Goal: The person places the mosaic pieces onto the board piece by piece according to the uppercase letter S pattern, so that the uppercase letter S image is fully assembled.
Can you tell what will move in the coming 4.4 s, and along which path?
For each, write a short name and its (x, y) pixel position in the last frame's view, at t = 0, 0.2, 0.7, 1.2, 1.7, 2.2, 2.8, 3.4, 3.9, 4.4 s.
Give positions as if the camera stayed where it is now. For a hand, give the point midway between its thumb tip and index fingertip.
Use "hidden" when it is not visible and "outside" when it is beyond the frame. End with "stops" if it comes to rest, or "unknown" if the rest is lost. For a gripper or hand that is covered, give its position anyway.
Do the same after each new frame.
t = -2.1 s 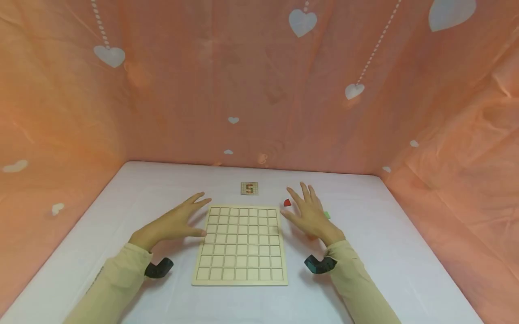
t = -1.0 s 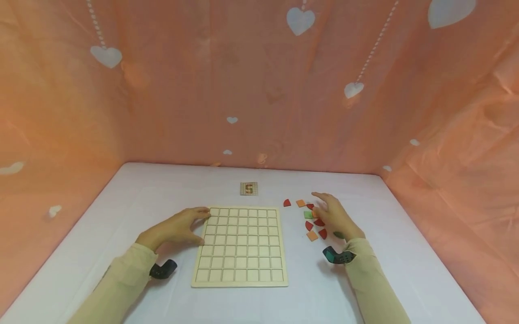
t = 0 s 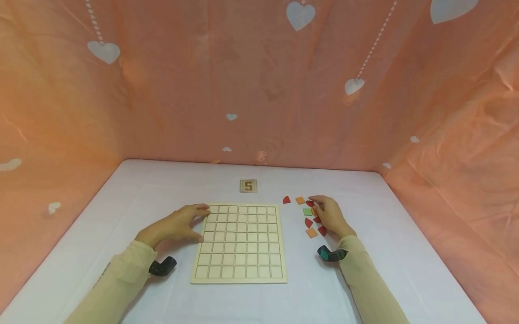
red quarter-circle tile: (310, 203) (310, 203) (311, 203) (312, 204) (310, 201) (307, 196) (297, 196) (287, 195) (269, 198) (259, 207)
right hand: (309, 203) (309, 203) (309, 204) (308, 205) (308, 200) (304, 193) (294, 195) (284, 194) (267, 197) (256, 205)

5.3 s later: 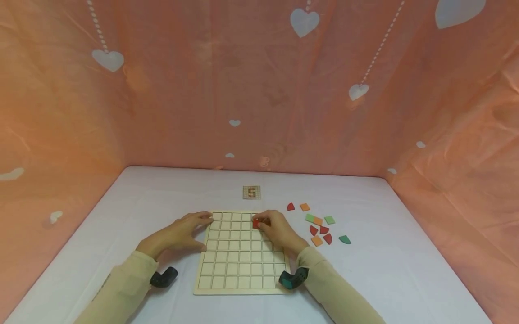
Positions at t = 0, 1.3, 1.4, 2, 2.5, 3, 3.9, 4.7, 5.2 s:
right hand: (252, 222) (250, 224) (250, 225) (251, 224) (263, 212) (277, 203) (297, 203) (303, 207) (305, 208)

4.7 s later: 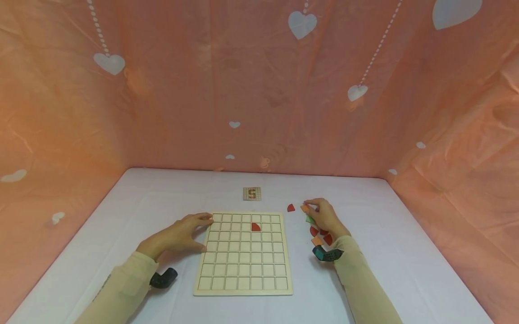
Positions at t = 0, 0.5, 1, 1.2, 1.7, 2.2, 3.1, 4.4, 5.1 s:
orange square tile: (306, 208) (306, 209) (307, 209) (307, 209) (306, 206) (296, 204) (267, 210) (247, 222) (246, 226)
right hand: (303, 207) (305, 209) (305, 208) (306, 209) (304, 205) (295, 203) (266, 210) (244, 221) (242, 226)

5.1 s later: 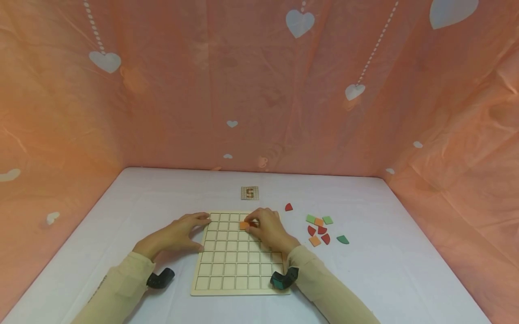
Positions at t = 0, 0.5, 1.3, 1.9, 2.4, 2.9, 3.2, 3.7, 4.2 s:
right hand: (240, 225) (240, 225) (249, 216) (262, 209) (280, 203) (291, 200) (295, 198) (305, 201) (308, 204)

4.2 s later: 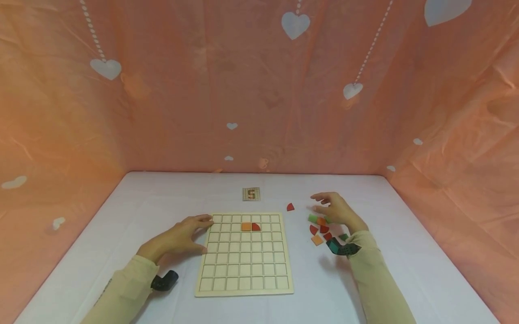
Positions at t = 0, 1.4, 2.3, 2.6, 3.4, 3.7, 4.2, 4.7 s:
red quarter-circle tile: (290, 207) (291, 207) (288, 209) (282, 209) (265, 214) (259, 214) (243, 221) (236, 225)
right hand: (309, 204) (286, 208) (283, 210) (278, 209) (261, 215) (254, 215) (238, 222) (231, 225)

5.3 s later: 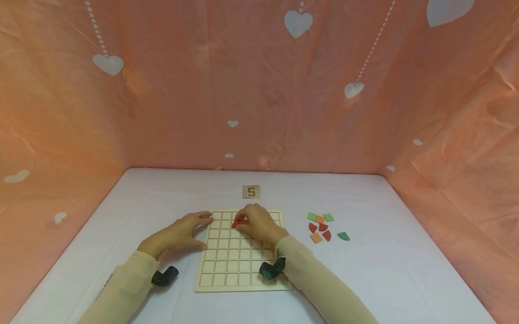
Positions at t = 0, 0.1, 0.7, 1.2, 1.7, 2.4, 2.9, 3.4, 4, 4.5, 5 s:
right hand: (232, 225) (232, 225) (233, 223) (233, 224) (240, 217) (257, 219) (272, 217) (294, 205) (307, 212) (309, 217) (310, 218)

